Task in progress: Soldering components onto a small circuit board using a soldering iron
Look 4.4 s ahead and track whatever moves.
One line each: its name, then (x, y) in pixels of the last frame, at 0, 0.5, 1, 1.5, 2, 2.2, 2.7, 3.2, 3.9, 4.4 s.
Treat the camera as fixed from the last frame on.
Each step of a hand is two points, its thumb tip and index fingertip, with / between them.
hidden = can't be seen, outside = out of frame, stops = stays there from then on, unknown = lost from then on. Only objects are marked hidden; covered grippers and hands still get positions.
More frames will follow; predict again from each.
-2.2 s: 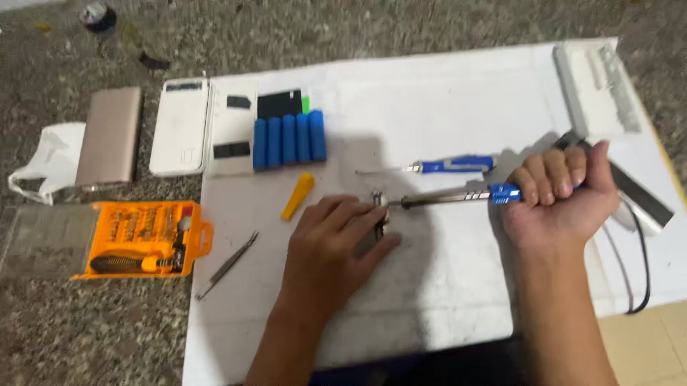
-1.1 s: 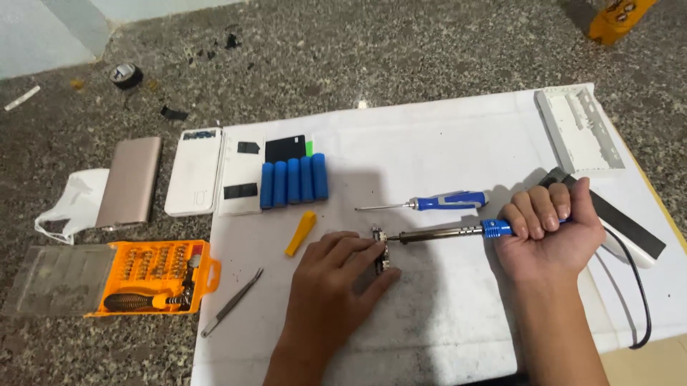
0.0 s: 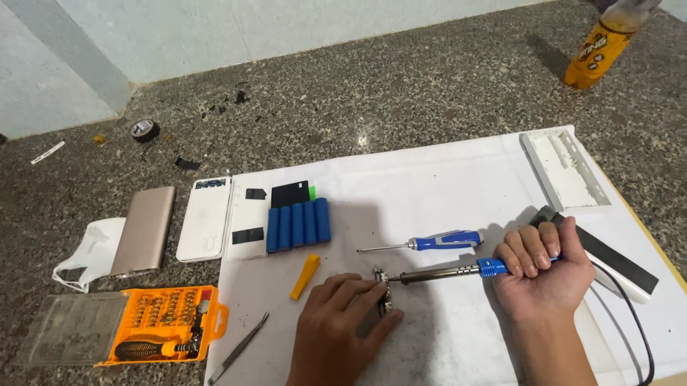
blue-handled soldering iron: (487, 268) (488, 266) (490, 252) (494, 252) (493, 261) (492, 260) (490, 265) (496, 235) (504, 227) (490, 263)
small circuit board with USB ports: (383, 292) (384, 291) (383, 274) (388, 274) (390, 283) (389, 285) (386, 289) (387, 263) (391, 255) (385, 288)
left hand: (400, 313)/(384, 283) (400, 312)/(384, 283) (399, 302)/(389, 284) (403, 302)/(394, 290) (402, 314)/(396, 292) (402, 315)/(394, 295) (399, 319)/(391, 293) (403, 292)/(392, 273) (408, 283)/(396, 266) (399, 311)/(389, 293)
right hand: (566, 216)/(556, 256) (568, 215)/(556, 256) (575, 206)/(560, 244) (590, 204)/(568, 243) (585, 212)/(566, 252) (583, 211)/(563, 253) (577, 215)/(561, 255) (593, 187)/(570, 222) (607, 171)/(587, 216) (577, 212)/(563, 253)

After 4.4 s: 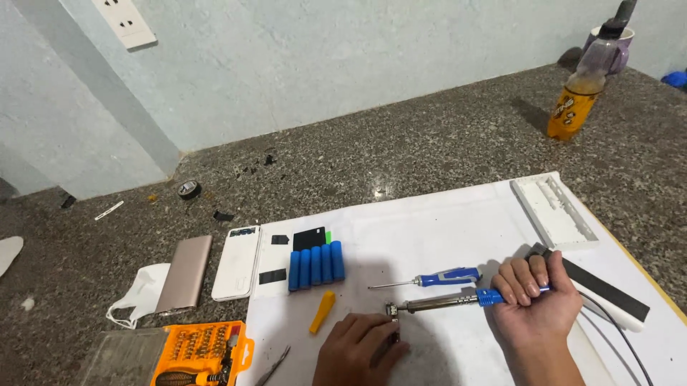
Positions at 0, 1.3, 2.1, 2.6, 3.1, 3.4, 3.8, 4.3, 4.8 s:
left hand: (406, 340)/(397, 325) (406, 340)/(396, 325) (404, 333)/(394, 319) (406, 339)/(392, 317) (404, 339)/(390, 300) (404, 340)/(392, 303) (404, 340)/(393, 309) (405, 341)/(390, 300) (406, 342)/(381, 297)
right hand: (552, 249)/(545, 286) (551, 248)/(543, 285) (541, 240)/(539, 277) (542, 241)/(539, 279) (542, 247)/(541, 282) stops

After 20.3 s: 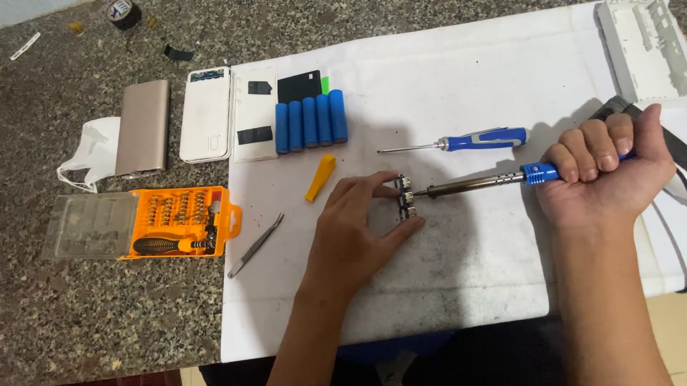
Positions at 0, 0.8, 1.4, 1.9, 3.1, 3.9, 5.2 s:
left hand: (419, 224)/(397, 175) (421, 222)/(401, 190) stops

